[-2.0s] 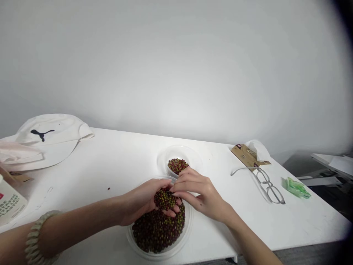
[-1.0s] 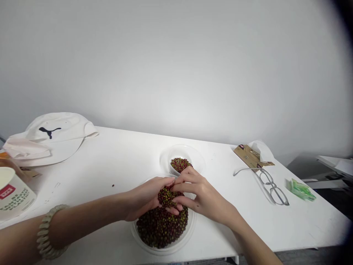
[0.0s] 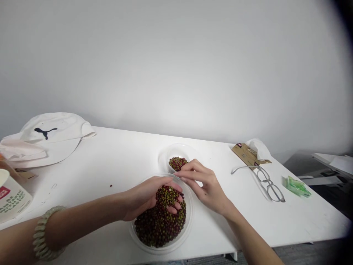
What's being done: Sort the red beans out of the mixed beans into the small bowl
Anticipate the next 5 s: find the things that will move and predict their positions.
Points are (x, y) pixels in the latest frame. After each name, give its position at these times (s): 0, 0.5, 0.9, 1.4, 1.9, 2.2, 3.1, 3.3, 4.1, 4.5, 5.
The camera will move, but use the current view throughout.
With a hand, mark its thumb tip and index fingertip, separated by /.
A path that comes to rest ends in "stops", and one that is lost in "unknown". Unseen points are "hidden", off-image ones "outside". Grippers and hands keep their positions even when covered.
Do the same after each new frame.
right hand: (186, 177)/(175, 174) (195, 160)/(189, 157) (197, 157)/(195, 157) (173, 202)/(170, 199) (176, 194)/(173, 198) (189, 166)/(184, 164) (175, 198)/(172, 197) (175, 198)/(172, 195) (174, 197)/(172, 197) (177, 200)/(176, 200) (181, 180)/(178, 177)

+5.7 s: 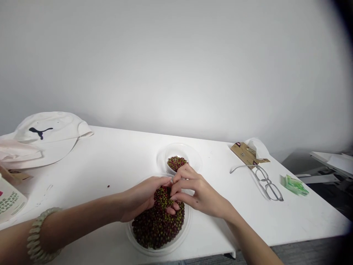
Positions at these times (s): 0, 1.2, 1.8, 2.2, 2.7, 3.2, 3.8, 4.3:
right hand: (175, 199)/(172, 200) (176, 197)/(174, 199) (188, 162)/(188, 164) (190, 162)/(188, 160) (173, 203)/(169, 199) (176, 199)/(173, 200) (171, 202)/(169, 198) (178, 191)/(176, 191)

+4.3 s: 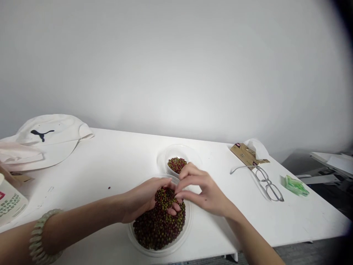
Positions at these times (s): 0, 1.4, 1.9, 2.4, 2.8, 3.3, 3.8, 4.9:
handful of mixed red and green beans: hidden hidden hidden (168, 206) (166, 197) stops
left hand: (174, 183)/(182, 197) (178, 178)/(186, 190) (157, 247)/(187, 227) (168, 224)/(181, 216) (178, 182)/(185, 192) (174, 182)/(183, 194) stops
right hand: (179, 191)/(176, 190) (184, 168)/(180, 163) (175, 184)/(169, 182) (175, 182)/(170, 182) (182, 176)/(176, 176) (174, 199)/(172, 199) (188, 166)/(185, 165) (188, 164)/(185, 164)

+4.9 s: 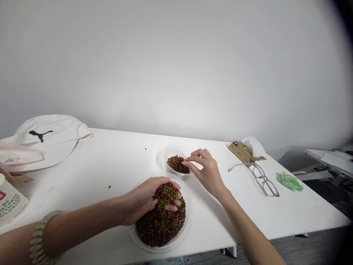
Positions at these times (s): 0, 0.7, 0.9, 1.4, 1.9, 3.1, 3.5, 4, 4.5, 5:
right hand: (187, 162)/(185, 162) (172, 190)/(169, 186) (173, 189)/(171, 188) (188, 159)/(185, 157) (175, 190)/(171, 186) (191, 157)/(190, 158) (176, 194)/(170, 186) (175, 191)/(173, 190) (175, 192)/(173, 192) (188, 161)/(187, 162)

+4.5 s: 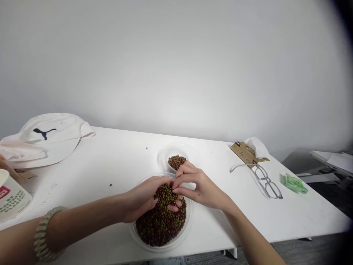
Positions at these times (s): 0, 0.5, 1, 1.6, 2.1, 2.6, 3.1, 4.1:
right hand: (176, 192)/(173, 192) (189, 161)/(188, 162) (178, 184)/(176, 179) (174, 194)/(173, 196) (177, 188)/(175, 184) (175, 194)/(174, 194) (189, 163)/(187, 161) (180, 194)/(177, 195)

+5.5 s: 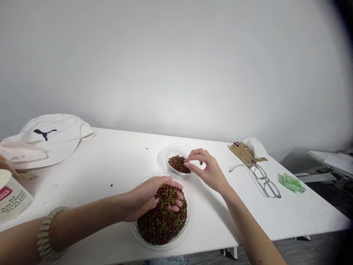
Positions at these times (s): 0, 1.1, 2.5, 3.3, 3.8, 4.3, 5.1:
right hand: (187, 163)/(185, 163) (186, 168)/(184, 164) (181, 192)/(179, 193) (194, 155)/(192, 153) (177, 195)/(174, 191) (179, 195)/(175, 195) (176, 194)/(173, 194)

